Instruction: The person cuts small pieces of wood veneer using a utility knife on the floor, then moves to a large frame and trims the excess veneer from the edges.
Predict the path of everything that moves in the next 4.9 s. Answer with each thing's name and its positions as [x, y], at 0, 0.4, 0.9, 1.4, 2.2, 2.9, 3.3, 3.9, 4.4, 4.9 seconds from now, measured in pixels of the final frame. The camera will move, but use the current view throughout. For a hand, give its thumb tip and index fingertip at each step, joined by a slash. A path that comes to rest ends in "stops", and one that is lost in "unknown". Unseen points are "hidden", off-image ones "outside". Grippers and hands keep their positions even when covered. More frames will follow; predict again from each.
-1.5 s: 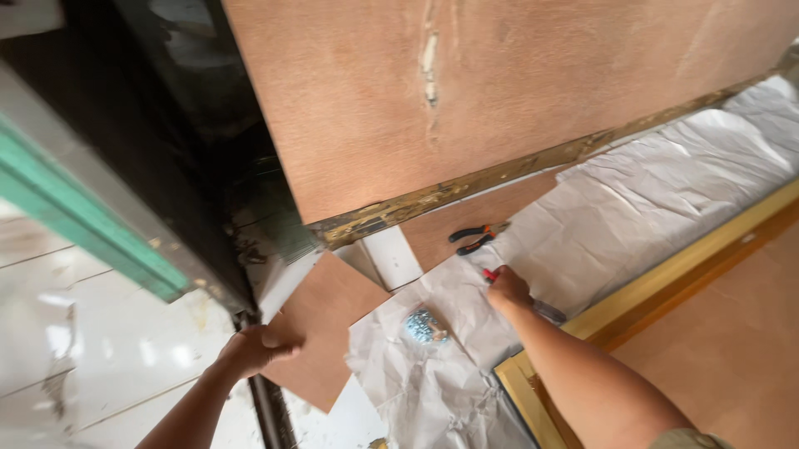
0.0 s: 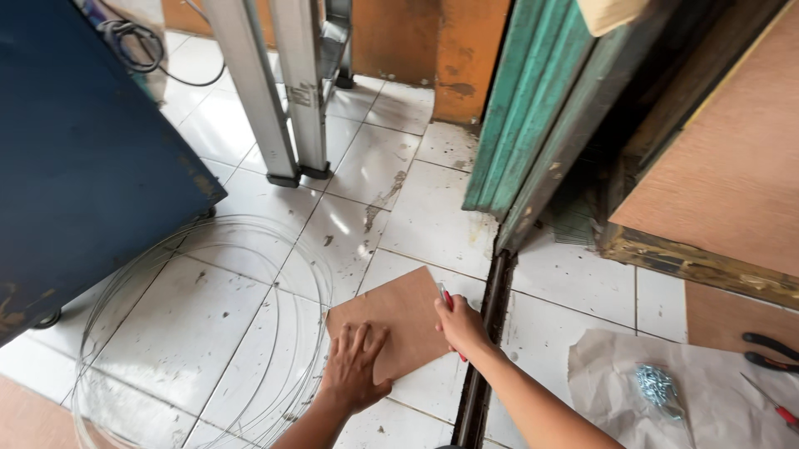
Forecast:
red utility knife: [449, 309] [399, 290] [398, 289] [402, 298] [445, 388] [472, 269] [472, 269] [462, 264] [446, 316] [437, 310]
large plywood veneer square: [390, 327] [384, 327] [384, 326] [385, 325] [395, 325] [392, 328] [374, 318] [320, 352] stops
medium plywood veneer piece: hidden hidden hidden hidden hidden hidden [427, 281] [415, 315] stops
left hand: [392, 382]/[385, 330] [393, 380]/[384, 330] [397, 375]/[385, 330] [397, 376]/[383, 324] [399, 376]/[384, 326] [361, 343]/[335, 355] [360, 316]/[345, 314] [393, 337]/[389, 298] [407, 350]/[408, 327] [413, 348]/[412, 327]
right hand: [439, 299]/[441, 312] [395, 292]/[408, 298] [398, 292]/[409, 297] [402, 304]/[412, 309] [446, 393]/[456, 403] [422, 328]/[446, 309] [437, 311]/[444, 289] [486, 284]/[469, 255] [440, 313]/[442, 325] [431, 312]/[443, 320]

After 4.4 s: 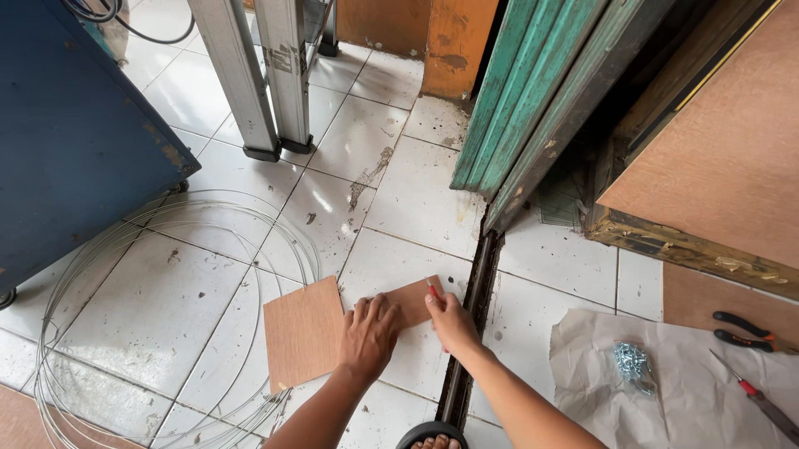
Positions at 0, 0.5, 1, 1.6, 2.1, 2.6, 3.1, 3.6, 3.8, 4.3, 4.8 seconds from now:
red utility knife: [434, 296] [424, 290] [422, 287] [427, 300] [442, 332] [462, 290] [460, 285] [449, 298] [424, 323] [399, 311] [400, 316]
medium plywood veneer piece: [407, 303] [405, 297] [406, 293] [414, 294] [418, 298] [416, 332] [396, 333] [403, 330] [397, 330] [384, 316] [386, 315]
left hand: [394, 329]/[395, 307] [399, 327]/[399, 307] [404, 323]/[402, 309] [404, 323]/[401, 311] [409, 321]/[408, 303] [416, 328]/[417, 321] [402, 315]/[404, 311] [403, 325]/[396, 290] [402, 368]/[397, 338] [386, 350]/[388, 330] [391, 346]/[385, 331]
right hand: [429, 293]/[429, 305] [419, 292]/[430, 300] [416, 293]/[428, 301] [423, 304]/[434, 318] [442, 335]/[446, 350] [440, 306]/[444, 293] [438, 301]/[453, 302] [437, 305]/[440, 315] [416, 328]/[424, 344] [396, 321]/[408, 327] [396, 325]/[409, 331]

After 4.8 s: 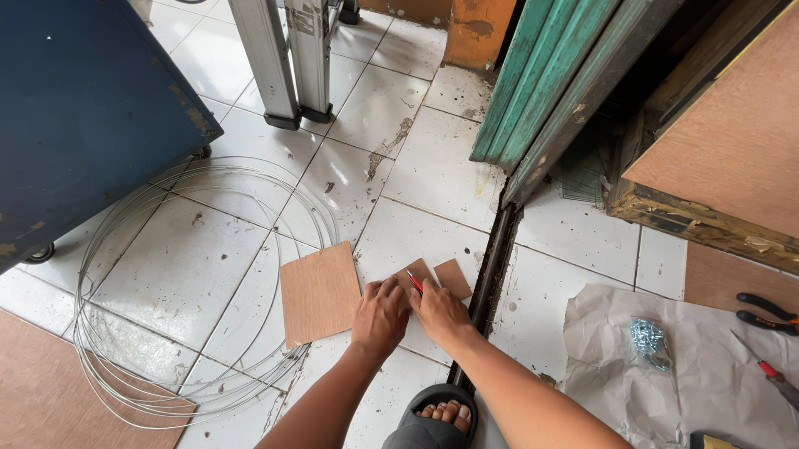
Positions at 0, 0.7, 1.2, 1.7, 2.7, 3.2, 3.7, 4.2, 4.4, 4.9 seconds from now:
red utility knife: [416, 283] [414, 282] [415, 286] [438, 321] [457, 266] [469, 270] [499, 306] [546, 308] [557, 310] [562, 313]
medium plywood veneer piece: [402, 282] [402, 280] [403, 282] [413, 286] [405, 307] [376, 301] stops
small narrow veneer piece: [452, 278] [452, 278] [452, 278] [452, 278] hidden hidden [479, 281] [512, 282] [513, 291] [513, 290]
small rectangular veneer piece: hidden hidden hidden hidden [437, 280] [451, 279] [480, 282] [512, 283] [515, 292] [523, 300]
left hand: [406, 313]/[401, 298] [406, 310]/[401, 296] [405, 313]/[399, 295] [412, 307]/[404, 289] [418, 299]/[421, 293] [428, 284]/[417, 266] [469, 287]/[470, 293] [507, 293]/[504, 284] [512, 304]/[502, 284] [517, 290]/[517, 288]
right hand: [412, 292]/[424, 299] [410, 290]/[424, 297] [413, 294]/[426, 302] [435, 328]/[447, 338] [429, 291]/[444, 289] [453, 292]/[468, 272] [460, 304]/[475, 297] [513, 296]/[526, 300] [526, 301]/[532, 303] [534, 302]/[536, 301]

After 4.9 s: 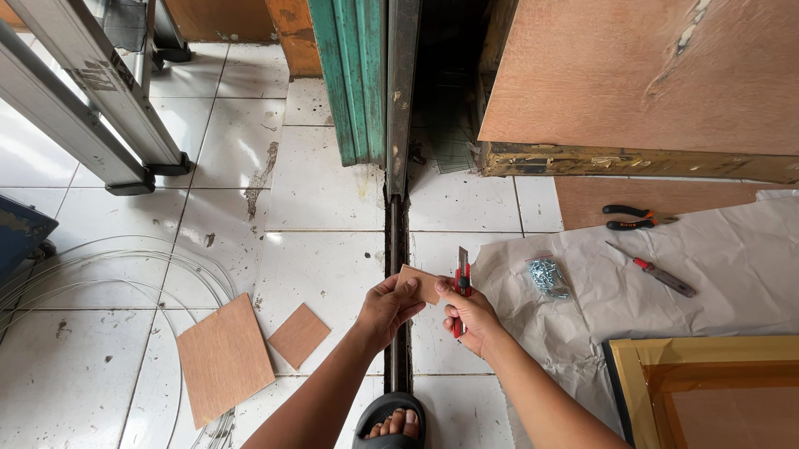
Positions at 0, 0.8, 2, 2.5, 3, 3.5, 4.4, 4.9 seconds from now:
red utility knife: [462, 284] [449, 286] [395, 283] [484, 267] [690, 290] outside outside outside
small narrow veneer piece: [412, 281] [398, 292] [372, 297] [371, 297] hidden hidden hidden hidden
small rectangular veneer piece: [424, 286] [420, 284] [377, 296] [462, 279] [575, 293] [664, 312] outside outside
left hand: [415, 279]/[417, 276] [393, 278]/[398, 284] [360, 275]/[367, 301] [465, 286]/[450, 285] [592, 295]/[568, 278] outside outside outside
right hand: [434, 284]/[438, 282] [426, 290]/[430, 290] [374, 300]/[383, 302] [471, 289]/[481, 293] [674, 270]/[665, 281] outside outside outside

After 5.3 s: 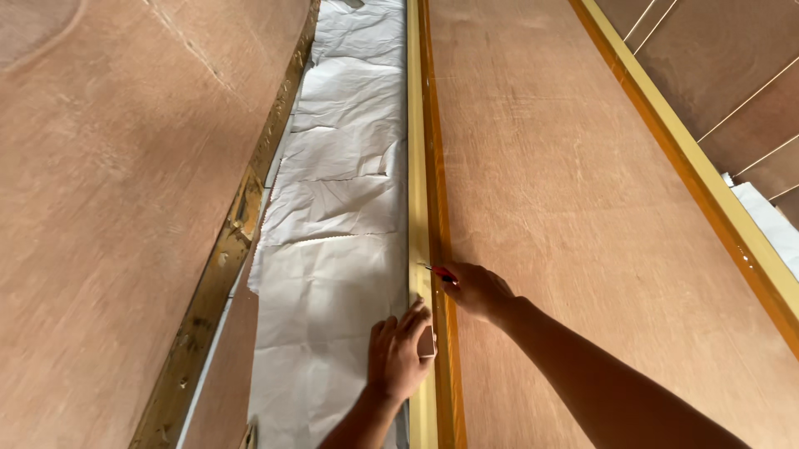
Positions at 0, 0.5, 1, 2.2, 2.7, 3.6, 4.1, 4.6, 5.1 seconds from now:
red utility knife: [443, 274] [454, 260] [453, 262] [450, 265] stops
small rectangular veneer piece: [426, 342] [434, 300] [437, 334] [419, 281] [418, 282] [420, 291] stops
left hand: [427, 347]/[428, 315] [441, 301]/[434, 275] [447, 332]/[427, 309] [418, 286]/[405, 289] [420, 287]/[405, 291] [419, 297]/[405, 297] stops
right hand: [443, 282]/[441, 280] [452, 274]/[451, 271] [449, 278]/[450, 269] [433, 292]/[455, 274] [428, 296]/[455, 277] [425, 305]/[454, 275] stops

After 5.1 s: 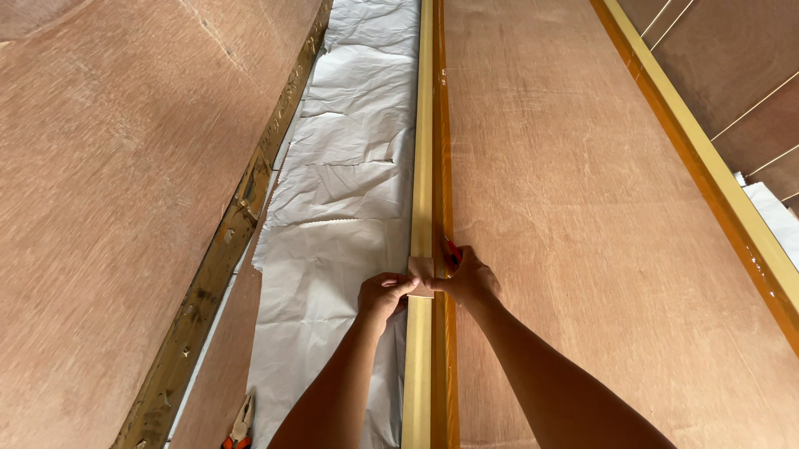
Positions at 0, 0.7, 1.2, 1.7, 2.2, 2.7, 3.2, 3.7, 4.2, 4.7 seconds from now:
red utility knife: [451, 253] [449, 253] [449, 253] [452, 253] [500, 301] outside outside outside outside outside
small rectangular veneer piece: [421, 277] [420, 276] [422, 275] [424, 275] [453, 290] outside outside outside outside outside
left hand: [418, 279]/[407, 279] [418, 277]/[406, 279] [419, 276]/[407, 278] [421, 276]/[409, 276] [450, 293]/[445, 291] outside outside outside outside outside
right hand: [427, 287]/[456, 257] [424, 286]/[457, 259] [424, 282]/[455, 256] [431, 275]/[455, 256] [479, 298]/[479, 308] outside outside outside outside outside

